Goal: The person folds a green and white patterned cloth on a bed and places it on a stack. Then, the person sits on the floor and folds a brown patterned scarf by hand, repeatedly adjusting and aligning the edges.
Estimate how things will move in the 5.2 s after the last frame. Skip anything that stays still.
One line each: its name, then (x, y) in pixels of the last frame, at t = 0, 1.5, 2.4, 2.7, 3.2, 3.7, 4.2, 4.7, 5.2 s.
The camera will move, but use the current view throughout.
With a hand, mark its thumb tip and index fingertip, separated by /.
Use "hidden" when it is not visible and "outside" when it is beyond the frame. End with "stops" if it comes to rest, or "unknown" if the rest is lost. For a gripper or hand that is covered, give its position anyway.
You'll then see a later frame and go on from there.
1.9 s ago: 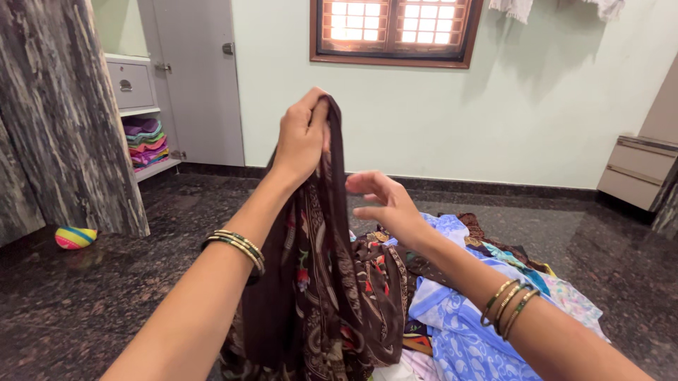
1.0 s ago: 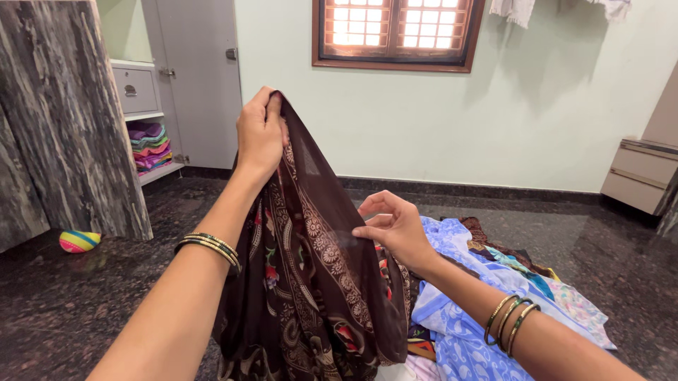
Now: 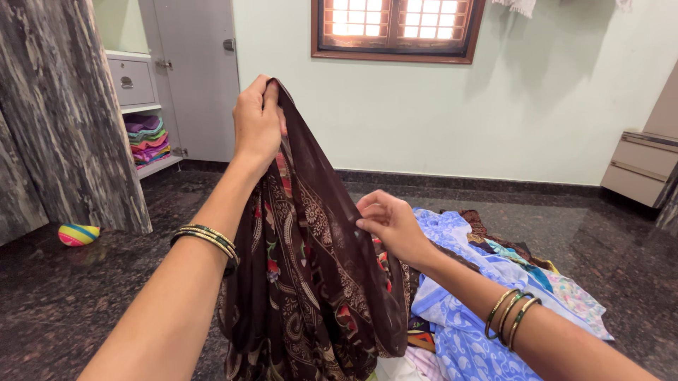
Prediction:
brown floral patterned scarf: (307, 265) (294, 264) (298, 269) (328, 305) (325, 276) (305, 267) (330, 258) (323, 290) (349, 285)
left hand: (275, 83)/(285, 99) (218, 71)/(228, 92) (195, 119)/(192, 132) (307, 190)/(316, 192) (288, 149)/(296, 136) (122, 139)/(142, 142) (136, 126)/(155, 129) (295, 113)/(301, 112) (352, 111)/(352, 116)
right hand: (357, 222)/(356, 211) (384, 223)/(384, 220) (398, 184)/(392, 187) (362, 196)/(357, 200) (356, 230)/(351, 219) (453, 224)/(462, 229) (479, 221)/(448, 196) (427, 221)/(414, 216) (370, 173)/(372, 165)

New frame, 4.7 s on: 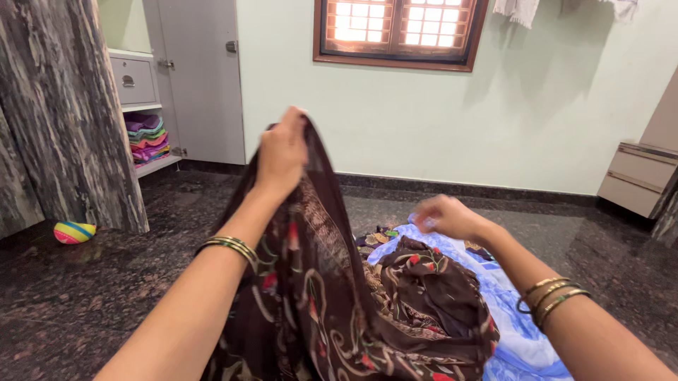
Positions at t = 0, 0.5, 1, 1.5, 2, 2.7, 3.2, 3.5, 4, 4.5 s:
brown floral patterned scarf: (323, 296) (349, 293) (333, 288) (325, 282) (320, 277) (312, 278) (309, 274) (310, 273) (321, 269) (351, 307)
left hand: (299, 120)/(305, 119) (356, 118)/(356, 123) (336, 98)/(340, 108) (316, 88)/(319, 102) (296, 78)/(299, 94) (270, 71)/(274, 83) (247, 73)/(253, 89) (243, 76)/(246, 91) (236, 89)/(236, 101) (346, 181)/(353, 192)
right hand: (428, 228)/(415, 224) (373, 181)/(375, 172) (357, 224)/(366, 212) (358, 244)/(360, 238) (387, 228)/(376, 219) (367, 230)/(361, 227) (388, 218)/(384, 214) (391, 216)/(392, 212) (409, 189)/(402, 188) (351, 188)/(343, 188)

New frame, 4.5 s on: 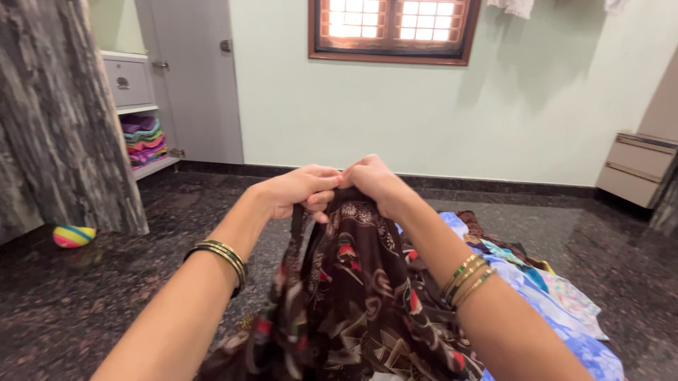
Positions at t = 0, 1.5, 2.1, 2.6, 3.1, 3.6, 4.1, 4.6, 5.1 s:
brown floral patterned scarf: (344, 302) (271, 272) (296, 284) (307, 298) (293, 294) (287, 297) (285, 290) stops
left hand: (336, 176)/(344, 188) (149, 78)/(167, 88) (270, 105)/(278, 96) (321, 134)/(327, 129) (292, 104)/(290, 105) (284, 105)/(282, 110) (264, 93)/(265, 97) (257, 95)/(259, 109) (251, 93)/(255, 102)
right hand: (342, 184)/(334, 183) (366, 270)/(369, 268) (362, 292)/(347, 278) (361, 220)/(363, 199) (340, 254)/(335, 246) (321, 259)/(329, 248) (348, 252)/(352, 244) stops

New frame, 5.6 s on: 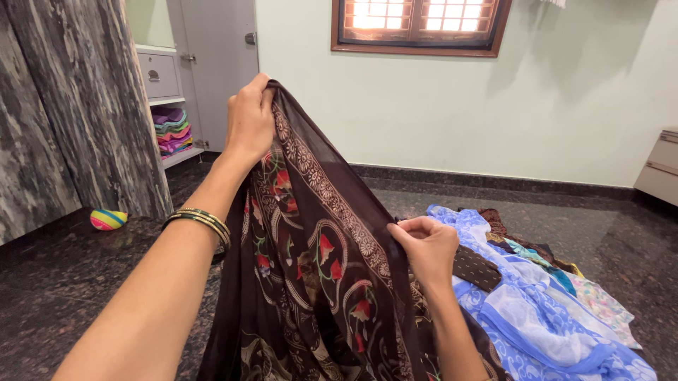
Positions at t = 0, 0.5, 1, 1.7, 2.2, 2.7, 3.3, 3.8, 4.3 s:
brown floral patterned scarf: (316, 275) (326, 301) (345, 298) (302, 269) (320, 283) (325, 284) (322, 277) (324, 284) (300, 273)
left hand: (269, 86)/(269, 92) (289, 169)/(293, 173) (350, 178)/(357, 180) (212, 78)/(223, 81) (352, 121)/(355, 116) (363, 122)/(366, 118) (340, 107)/(335, 110) (368, 109)/(363, 110) (288, 88)/(292, 89)
right hand: (392, 227)/(399, 224) (381, 215)/(377, 219) (368, 213)/(366, 208) (451, 217)/(446, 203) (367, 231)/(368, 219) (374, 222)/(383, 209) (396, 227)/(392, 222) (352, 233)/(368, 228) (358, 242)/(362, 240)

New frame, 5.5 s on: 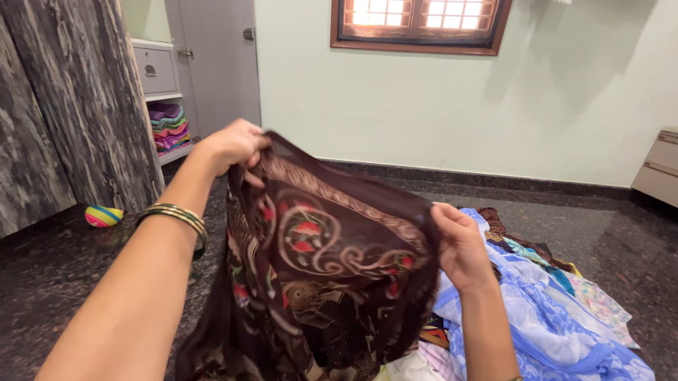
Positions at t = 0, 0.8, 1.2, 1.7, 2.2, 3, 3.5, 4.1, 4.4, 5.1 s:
brown floral patterned scarf: (318, 275) (340, 313) (341, 298) (325, 275) (306, 275) (302, 280) (307, 272) (313, 275) (313, 276) (341, 311)
left hand: (270, 139)/(270, 147) (389, 204)/(394, 216) (353, 159)/(359, 175) (305, 116)/(315, 127) (283, 98)/(300, 109) (290, 100)/(308, 114) (273, 96)/(288, 109) (278, 101)/(286, 116) (275, 111)/(282, 127) (356, 218)/(360, 230)
right hand: (439, 213)/(430, 207) (384, 205)/(374, 204) (368, 226)/(370, 218) (368, 218)/(372, 213) (367, 228)/(374, 219) (349, 246)/(349, 231) (374, 232)/(375, 225) (381, 231)/(387, 231) (384, 238)/(386, 231) (375, 211)/(371, 213)

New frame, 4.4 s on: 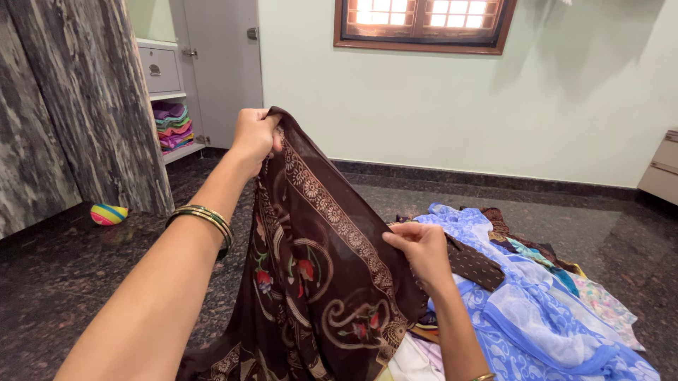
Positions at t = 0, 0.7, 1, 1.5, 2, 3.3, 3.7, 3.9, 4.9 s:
brown floral patterned scarf: (316, 275) (343, 310) (343, 315) (321, 277) (314, 288) (319, 278) (323, 279) (328, 299) (306, 344)
left hand: (278, 110)/(285, 127) (359, 217)/(363, 229) (371, 224)/(360, 234) (309, 126)/(316, 125) (313, 126)/(323, 130) (301, 148)/(310, 155) (305, 157)/(317, 160) (319, 209)/(316, 222) (346, 264)/(365, 265)
right hand: (386, 237)/(389, 230) (378, 210)/(374, 213) (369, 216)/(368, 218) (380, 219)/(384, 213) (361, 250)/(349, 209) (400, 212)/(413, 206) (426, 201)/(425, 197) (453, 204)/(445, 200) (386, 288)/(373, 280)

